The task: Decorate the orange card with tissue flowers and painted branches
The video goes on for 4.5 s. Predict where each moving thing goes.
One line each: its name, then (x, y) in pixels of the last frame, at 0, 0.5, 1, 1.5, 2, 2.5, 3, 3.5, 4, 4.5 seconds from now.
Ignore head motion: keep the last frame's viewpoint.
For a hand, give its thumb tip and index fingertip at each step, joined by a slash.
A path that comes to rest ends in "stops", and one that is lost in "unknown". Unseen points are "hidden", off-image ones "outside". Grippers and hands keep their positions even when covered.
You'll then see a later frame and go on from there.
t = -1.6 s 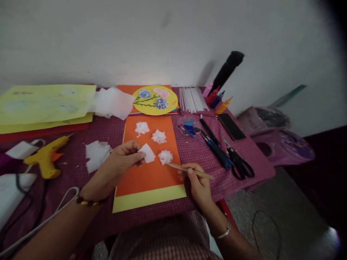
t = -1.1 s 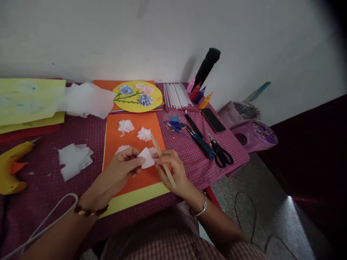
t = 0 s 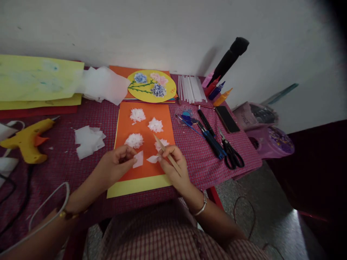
wooden stick: (168, 154) (180, 160) (177, 164) (180, 162) (177, 163) (182, 165) (174, 165) (180, 166) (178, 165) (167, 168)
white tissue square: (138, 159) (145, 132) (148, 160) (155, 159) (154, 158) (158, 150) (157, 148) hidden hidden hidden
white tissue square: (153, 159) (139, 156) (139, 156) (139, 156) (139, 156) (139, 156) (139, 156) (139, 156) (139, 154) (154, 178)
left hand: (140, 160)/(137, 159) (145, 133)/(140, 137) (150, 159)/(145, 160) (155, 154)/(154, 159) (155, 154)/(152, 158) (159, 147)/(158, 149) (148, 146)/(156, 143) (132, 142)/(133, 140) (130, 158)/(131, 161) (152, 179)/(150, 182)
right hand: (159, 158)/(164, 158) (183, 164)/(173, 163) (174, 164)/(167, 164) (178, 162)/(170, 161) (176, 164)/(168, 165) (182, 165)/(174, 167) (173, 167)/(165, 167) (179, 167)/(171, 169) (179, 167)/(172, 170) (160, 177)/(164, 177)

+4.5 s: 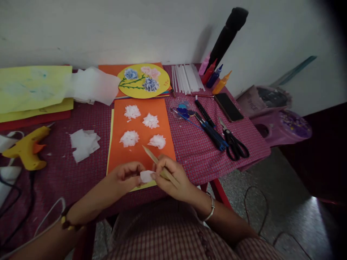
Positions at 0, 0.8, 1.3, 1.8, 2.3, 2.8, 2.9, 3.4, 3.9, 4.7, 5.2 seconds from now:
wooden stick: (160, 165) (180, 158) (184, 159) (176, 160) (173, 158) (188, 157) (195, 159) (192, 159) (191, 159) (172, 162) (175, 159)
white tissue square: (147, 176) (155, 156) (160, 147) (157, 145) (157, 145) hidden hidden hidden hidden hidden hidden
white tissue square: hidden hidden hidden hidden hidden hidden hidden hidden (69, 151) (145, 142) (153, 150)
left hand: (145, 178)/(144, 181) (153, 152)/(149, 157) (157, 146)/(154, 150) (146, 145)/(149, 144) (145, 146)/(150, 143) (144, 147)/(151, 145) (146, 154)/(154, 150) (79, 161)/(82, 156) (61, 155)/(70, 158) (147, 145)/(145, 138) (152, 147)/(154, 150)
right hand: (153, 175)/(157, 175) (176, 159)/(170, 160) (181, 159)/(174, 162) (173, 162)/(168, 164) (171, 163)/(165, 164) (187, 157)/(182, 160) (190, 157)/(186, 160) (186, 158)/(184, 160) (186, 159)/(183, 160) (169, 165)/(163, 167) (172, 160)/(165, 162)

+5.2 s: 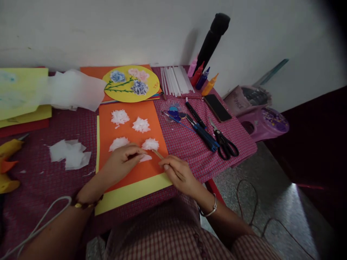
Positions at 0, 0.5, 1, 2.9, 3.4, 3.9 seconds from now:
wooden stick: (168, 165) (170, 169) (161, 165) (178, 148) (177, 155) (175, 157)
white tissue square: (145, 157) (150, 154) (148, 150) hidden hidden hidden
left hand: (144, 154)/(146, 157) (147, 152)/(146, 150) (139, 147)/(138, 150) outside (57, 230)/(68, 227) (70, 222)/(78, 210)
right hand: (165, 166)/(158, 169) (168, 171)/(162, 177) (160, 172)/(155, 174) (180, 151)/(178, 149) (178, 159)/(176, 154) (177, 161)/(175, 156)

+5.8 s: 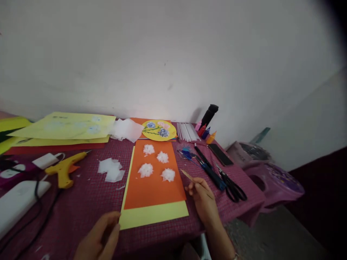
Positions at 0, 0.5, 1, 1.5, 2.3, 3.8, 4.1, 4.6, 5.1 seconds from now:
wooden stick: (194, 181) (193, 188) (190, 193) (190, 195) (195, 208) (192, 181) stops
orange card with tissue flowers: (155, 170) (155, 170) (155, 170) (158, 176) (160, 181) stops
left hand: (118, 224)/(121, 215) (139, 211)/(140, 200) (137, 215)/(141, 212) (140, 227)/(147, 221) (142, 227)/(152, 219) (146, 226)/(147, 229) stops
right hand: (195, 182)/(194, 182) (192, 192)/(190, 190) (187, 194)/(185, 191) (190, 194)/(186, 196) (198, 209)/(194, 211) (196, 186)/(187, 179) (197, 186)/(188, 181) (202, 172)/(197, 168) (198, 161)/(194, 160)

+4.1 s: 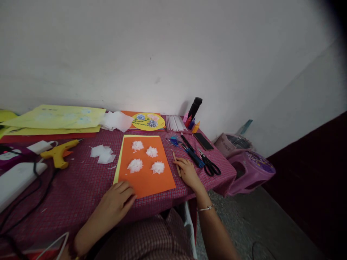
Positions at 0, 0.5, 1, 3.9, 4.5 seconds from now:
right hand: (180, 167)/(173, 164) (184, 155)/(181, 153) (182, 148)/(180, 148) unknown

